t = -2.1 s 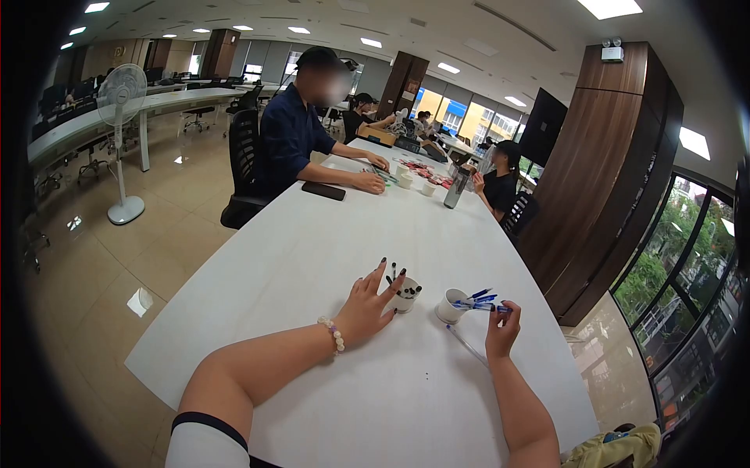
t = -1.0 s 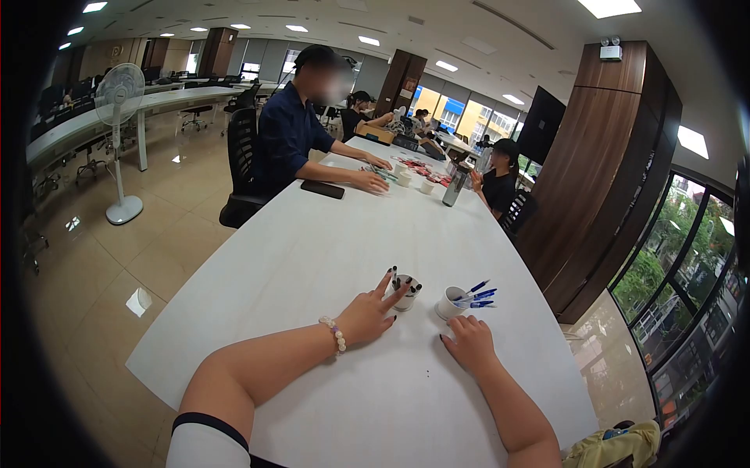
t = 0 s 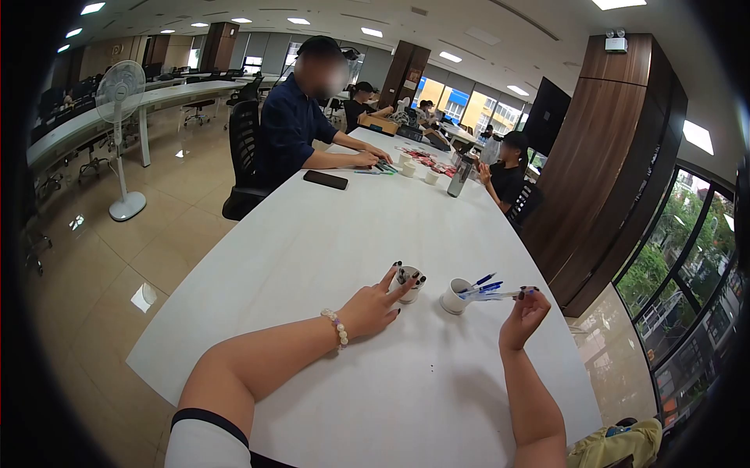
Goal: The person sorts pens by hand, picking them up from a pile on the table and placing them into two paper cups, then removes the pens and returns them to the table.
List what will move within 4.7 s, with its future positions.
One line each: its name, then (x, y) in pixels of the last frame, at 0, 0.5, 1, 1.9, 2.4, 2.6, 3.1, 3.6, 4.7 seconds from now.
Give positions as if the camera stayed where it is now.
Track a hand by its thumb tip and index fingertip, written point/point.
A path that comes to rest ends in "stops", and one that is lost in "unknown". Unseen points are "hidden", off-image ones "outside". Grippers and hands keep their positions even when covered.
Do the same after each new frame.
blue ballpoint pen: (502, 295) (489, 293) (476, 293) hidden hidden hidden hidden hidden hidden
bunch of black pens: (407, 277) (407, 277) (407, 277) (407, 277) (407, 277) (401, 273) (409, 268) (425, 285) (456, 308)
bunch of blue pens: (479, 288) (479, 288) (479, 288) (479, 288) (479, 288) (477, 289) (472, 286) (476, 285) (512, 296)
left hand: (393, 313)/(415, 275) (391, 314)/(415, 276) (390, 314)/(414, 277) (394, 319)/(415, 297) (392, 304)/(386, 277) (399, 287)/(381, 251) (410, 275)/(403, 262) (415, 283)/(420, 277) (455, 314)/(452, 311)
right hand: (517, 296)/(528, 293) (505, 296)/(516, 296) (480, 307)/(489, 296) (446, 312)/(469, 290) (438, 305)/(457, 294) (438, 298)/(460, 288) (437, 288)/(449, 277) (448, 283)/(453, 280) (497, 288)/(499, 285)

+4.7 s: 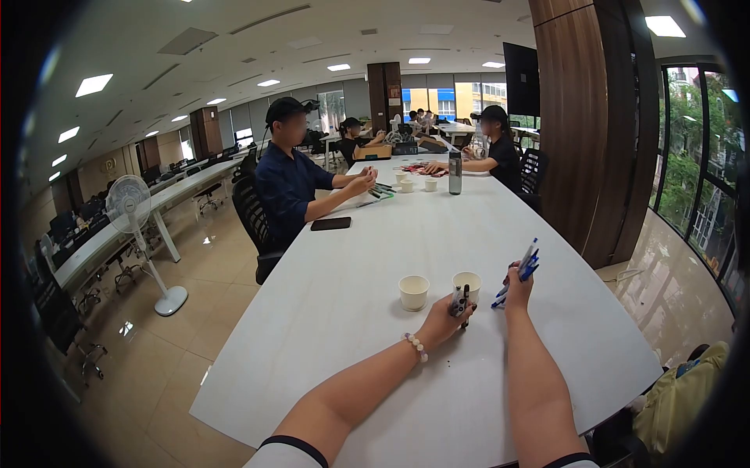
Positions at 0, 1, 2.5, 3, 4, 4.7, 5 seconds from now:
bunch of black pens: (461, 304) (430, 283) (405, 274) (422, 277) (417, 274) (481, 344) (481, 345)
bunch of blue pens: (519, 274) (490, 270) (481, 270) (454, 274) (470, 268) (539, 211) (472, 263)
left hand: (469, 308)/(467, 307) (445, 290)/(440, 286) (409, 288)/(400, 286) (416, 291)/(410, 283) (422, 288)/(412, 283) (493, 358)/(486, 330) (492, 360)/(485, 331)
right hand: (510, 269)/(512, 266) (486, 281)/(492, 278) (474, 283)/(481, 279) (457, 285)/(465, 282) (465, 280)/(475, 279) (517, 204)/(517, 212) (471, 275)/(476, 275)

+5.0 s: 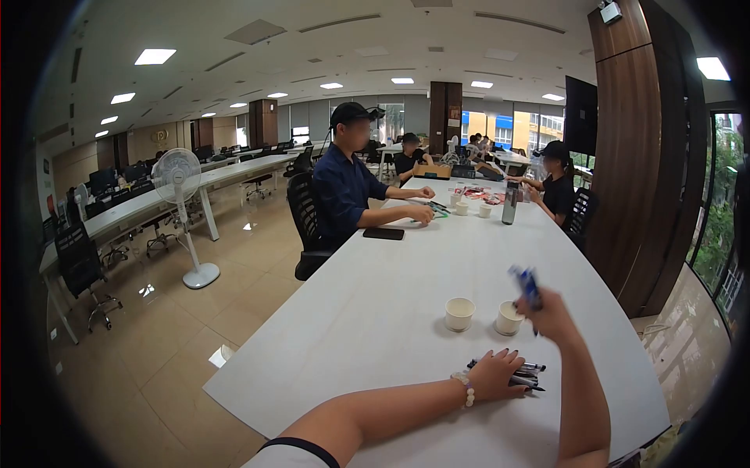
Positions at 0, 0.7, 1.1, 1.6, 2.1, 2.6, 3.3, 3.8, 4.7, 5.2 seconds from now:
bunch of black pens: (516, 374) (483, 387) hidden hidden hidden hidden hidden hidden hidden hidden
bunch of blue pens: (529, 292) (489, 364) hidden hidden hidden hidden hidden hidden hidden hidden
left hand: (521, 392)/(519, 362) (467, 393)/(475, 349) (456, 397)/(465, 346) (457, 400)/(480, 365) (453, 388)/(468, 362) (456, 400)/(477, 359) (454, 401)/(475, 361) (451, 389)/(465, 346) (450, 398)/(466, 351) (452, 400)/(471, 354)
right hand: (521, 305)/(525, 305) (483, 371)/(488, 349) (475, 403)/(486, 356) (486, 413)/(484, 375) (499, 391)/(496, 370) (501, 383)/(502, 361) (479, 415)/(484, 378) (510, 373)/(509, 363) (505, 377)/(508, 356) (501, 383)/(501, 360)

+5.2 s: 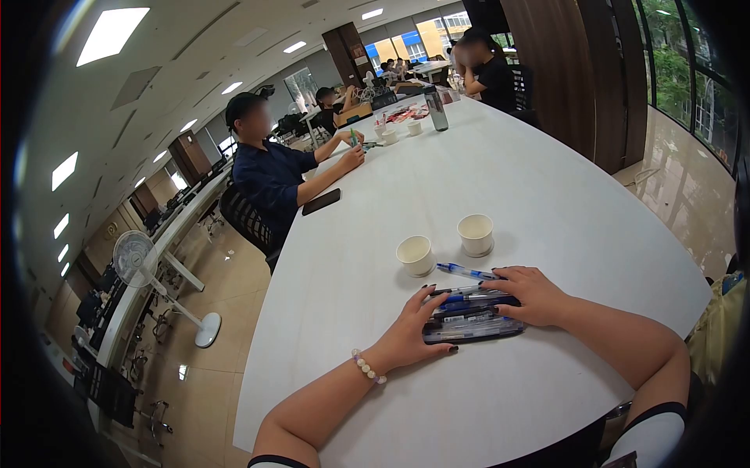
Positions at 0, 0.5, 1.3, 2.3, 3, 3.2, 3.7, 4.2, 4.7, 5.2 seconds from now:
pile of blue and black pens: (471, 314) (471, 314) (463, 317) (468, 326) (472, 320) (473, 321) (478, 327) (462, 331) stops
left hand: (451, 350)/(448, 294) (449, 350)/(451, 298) (450, 349)/(441, 289) (444, 345)/(452, 306) (440, 331)/(433, 293) (434, 323)/(429, 293) (448, 319)/(449, 287) (446, 363)/(455, 303) (446, 344)/(426, 302) (455, 345)/(439, 295)
right hand: (496, 311)/(486, 285) (496, 314)/(489, 289) (490, 348)/(473, 295) (505, 341)/(483, 309) (492, 317)/(489, 291) (489, 309)/(487, 285) (494, 295)/(491, 269) (494, 357)/(491, 333) (475, 366)/(472, 311) (483, 357)/(488, 295)

